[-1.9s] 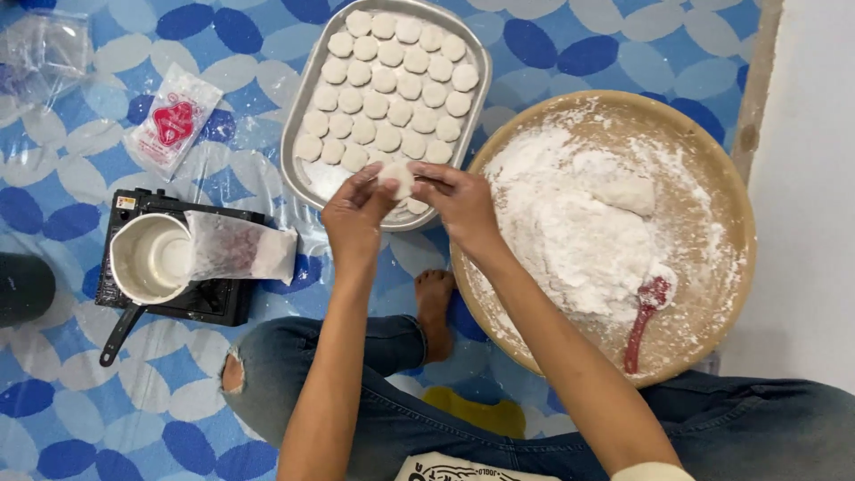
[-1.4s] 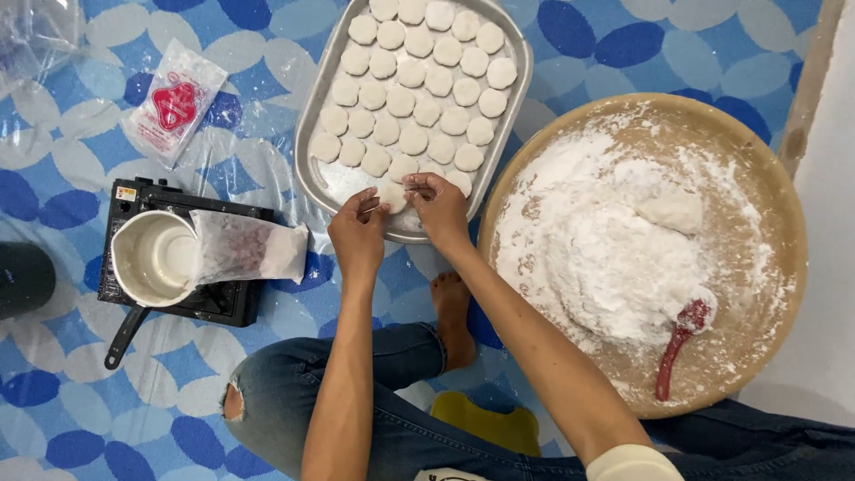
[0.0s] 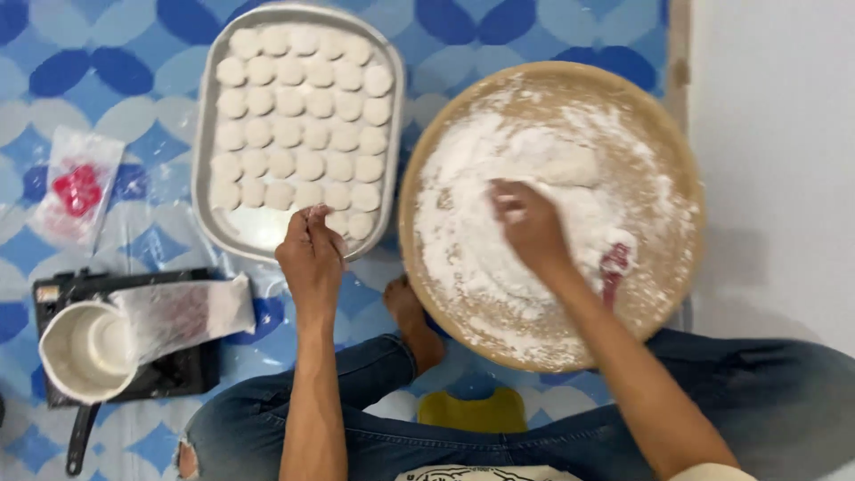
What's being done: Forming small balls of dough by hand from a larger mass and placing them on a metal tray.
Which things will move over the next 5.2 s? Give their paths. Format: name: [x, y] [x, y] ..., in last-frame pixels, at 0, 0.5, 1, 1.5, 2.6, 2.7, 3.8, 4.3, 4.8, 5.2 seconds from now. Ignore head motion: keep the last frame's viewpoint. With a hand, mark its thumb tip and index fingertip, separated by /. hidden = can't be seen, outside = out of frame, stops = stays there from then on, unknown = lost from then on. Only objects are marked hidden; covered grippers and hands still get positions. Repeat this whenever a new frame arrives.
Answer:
large dough lump: [566, 168] [566, 168] [566, 168] [566, 168] [566, 168] [566, 168] hidden [576, 171] [597, 219] [599, 248]
left hand: [314, 214]/[335, 214] [575, 223]/[569, 283] [574, 238]/[641, 231] [511, 228]/[550, 191] [556, 233]/[583, 193] [560, 237]/[589, 197] [541, 212]/[544, 210] [525, 197]/[540, 198] [613, 243]/[589, 189] [618, 276]/[596, 191]
right hand: [503, 208]/[494, 184] [746, 229]/[660, 196] [786, 237]/[705, 193] [658, 247]/[619, 204] [654, 221]/[628, 201] [664, 221]/[633, 190] [547, 185]/[555, 155] [579, 169]/[571, 156] [641, 215]/[636, 174] [613, 274]/[607, 234]

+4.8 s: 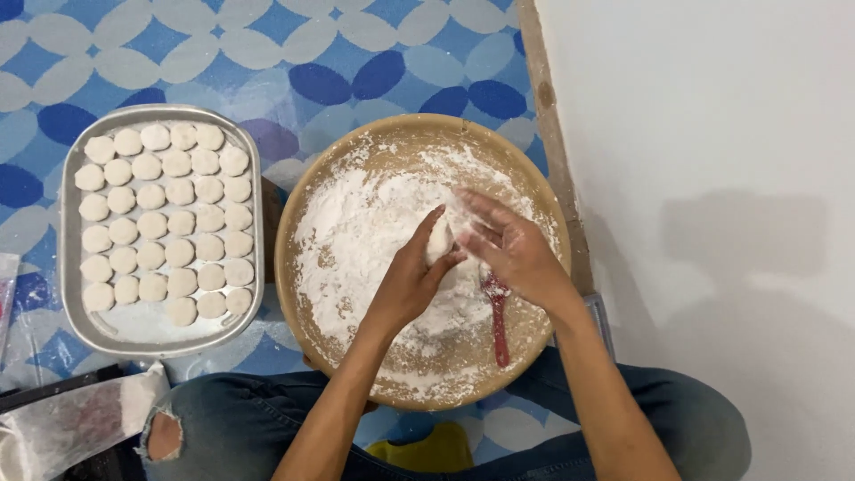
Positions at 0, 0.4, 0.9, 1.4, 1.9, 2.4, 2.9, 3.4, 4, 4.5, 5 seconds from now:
large dough lump: [442, 238] [448, 268] [444, 289] [444, 310] [431, 284] [406, 255] [439, 196] [444, 207] stops
small white dough disc: hidden hidden hidden hidden [516, 244] [558, 178] [496, 287] [514, 252] hidden hidden [402, 344]
left hand: [462, 258]/[439, 209] [474, 288]/[433, 213] [448, 289]/[461, 283] [462, 322]/[457, 309] [448, 264]/[460, 261] [441, 234]/[405, 199] [453, 219]/[435, 177] [439, 219]/[425, 167] [323, 223]/[416, 196] [345, 276]/[398, 223] [322, 291]/[410, 229]
right hand: [454, 233]/[458, 192] [450, 292]/[446, 252] [478, 281]/[469, 236] [465, 320]/[457, 276] [506, 266]/[515, 239] [630, 217]/[621, 124] [500, 232]/[473, 239] [552, 188]/[487, 204] [386, 349]/[386, 258] [361, 366]/[344, 263] [393, 335]/[367, 251]

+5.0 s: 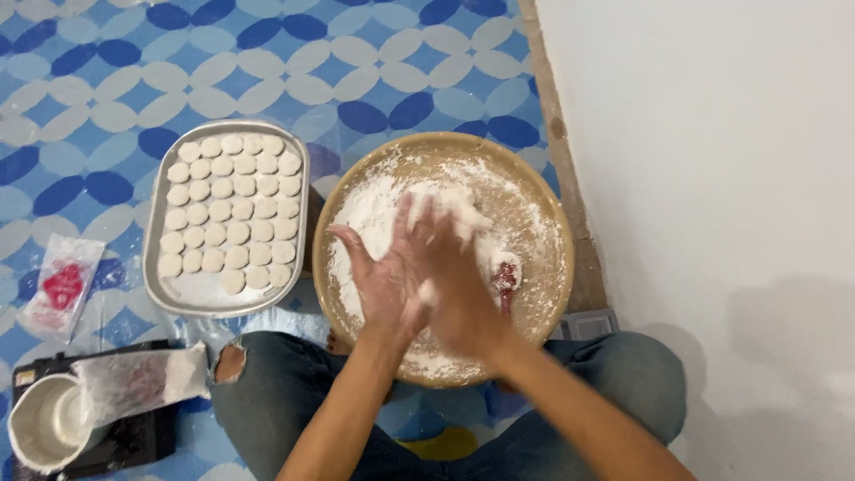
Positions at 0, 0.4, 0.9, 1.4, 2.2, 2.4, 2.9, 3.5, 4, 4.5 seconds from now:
small white dough disc: [427, 291] hidden hidden hidden [438, 209] hidden hidden hidden [419, 244] hidden
left hand: [367, 238]/[441, 198] [367, 228]/[440, 229] [399, 262]/[477, 263] [416, 252]/[463, 259] [417, 184]/[423, 177] [412, 181]/[411, 182] [422, 197]/[428, 194] [414, 218]/[425, 208] [416, 258]/[421, 223] [439, 287]/[457, 251]
right hand: [420, 286]/[407, 207] [405, 251]/[426, 186] [429, 240]/[444, 181] [461, 227]/[473, 169] [452, 172]/[423, 190] [436, 206]/[439, 197] [448, 239]/[439, 218] [441, 252]/[451, 190] [453, 277]/[433, 244] [491, 263]/[472, 215]

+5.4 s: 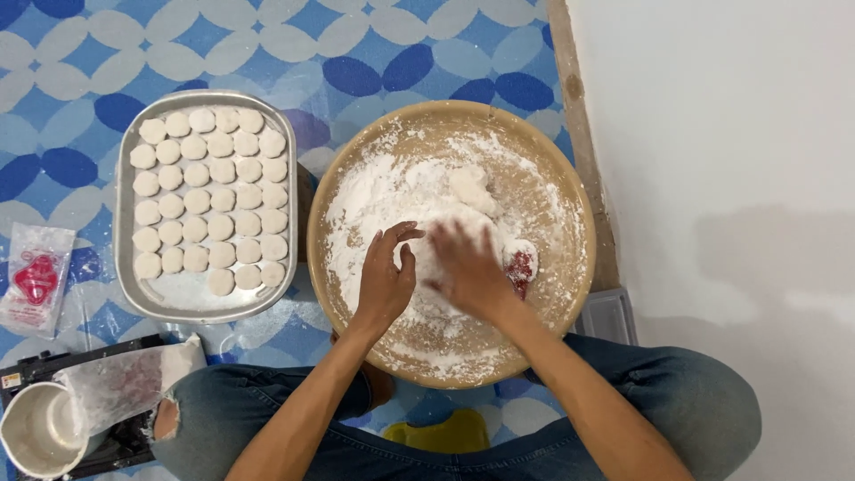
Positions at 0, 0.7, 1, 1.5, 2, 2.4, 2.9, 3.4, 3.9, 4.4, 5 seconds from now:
small white dough disc: hidden hidden hidden hidden [453, 245] [448, 250] [452, 242] [460, 228] [457, 232] [443, 229] [441, 221]
left hand: [404, 250]/[417, 225] [423, 248]/[413, 207] [423, 264]/[432, 218] [463, 269]/[472, 234] [447, 239]/[451, 224] [452, 253]/[446, 213] [441, 241]/[441, 221] [451, 239]/[444, 220] [451, 240]/[439, 213] [444, 236]/[429, 210] [433, 225]/[429, 207]
right hand: [426, 277]/[431, 230] [451, 314]/[456, 263] [437, 288]/[454, 244] [492, 269]/[495, 224] [466, 274]/[450, 220] [438, 283]/[449, 204] [455, 263]/[446, 215] [466, 237]/[475, 210] [469, 232]/[476, 220] [448, 249]/[458, 225] [518, 204]/[496, 183]

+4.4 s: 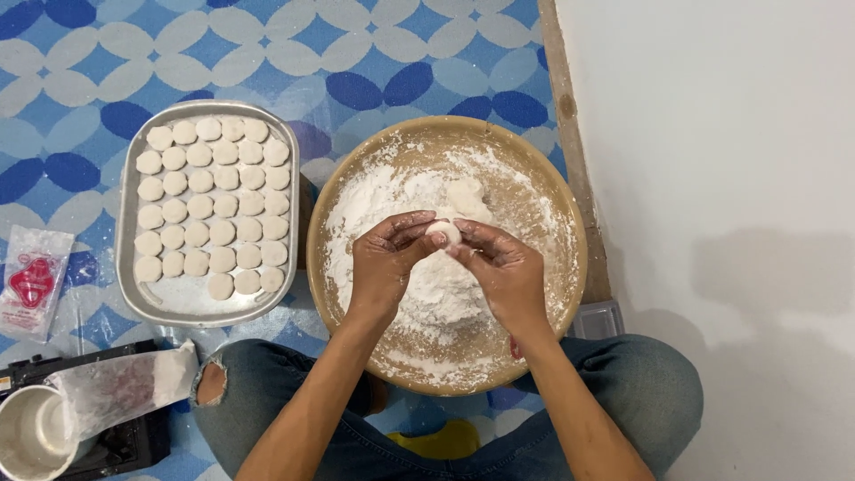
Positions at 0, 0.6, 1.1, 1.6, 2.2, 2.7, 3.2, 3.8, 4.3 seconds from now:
small white dough disc: [444, 234] [442, 226] [452, 234] [451, 232] [464, 233] [462, 234] [459, 227] [463, 243] hidden
left hand: [444, 241]/[431, 215] [434, 230]/[431, 213] [461, 247]/[446, 223] [446, 242]/[441, 220] [468, 249]/[455, 224] [459, 253]/[448, 228] [445, 234]/[438, 220] [434, 241]/[436, 234] [427, 238]/[433, 241]
right hand: [448, 252]/[458, 231] [515, 211]/[494, 191] [509, 232]/[501, 178] [456, 245]/[460, 204] [481, 237]/[485, 223] [473, 243]/[482, 227] [473, 237]/[482, 219] [473, 255]/[468, 231] [470, 254]/[460, 241]

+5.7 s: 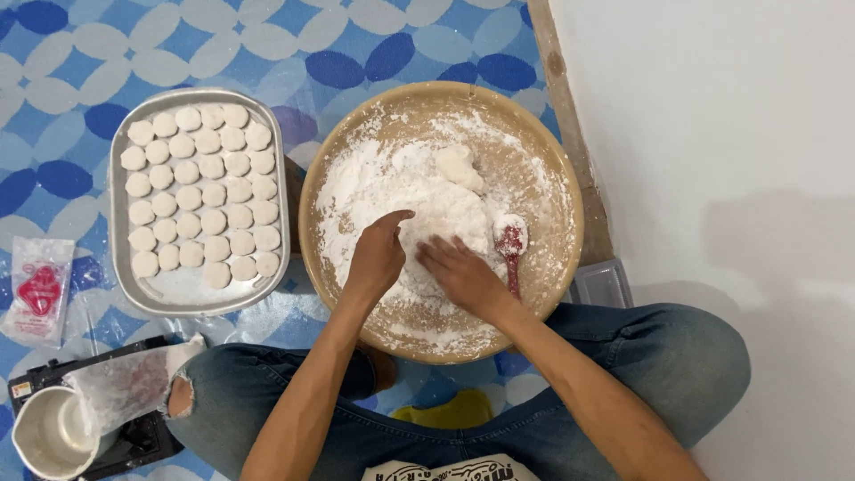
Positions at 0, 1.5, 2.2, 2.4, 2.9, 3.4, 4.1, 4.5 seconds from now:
left hand: [393, 232]/[411, 214] [378, 195]/[375, 184] [372, 193]/[367, 182] [377, 194]/[371, 183] [368, 196]/[366, 184] [378, 196]/[374, 185] [388, 201]/[383, 191] [382, 201]/[379, 191]
right hand: [432, 272]/[415, 253] [409, 276]/[401, 239] [414, 255]/[417, 217] [396, 302]/[383, 263] [457, 268]/[445, 235] [462, 293]/[447, 260] [450, 320]/[441, 283] [463, 311]/[441, 268]

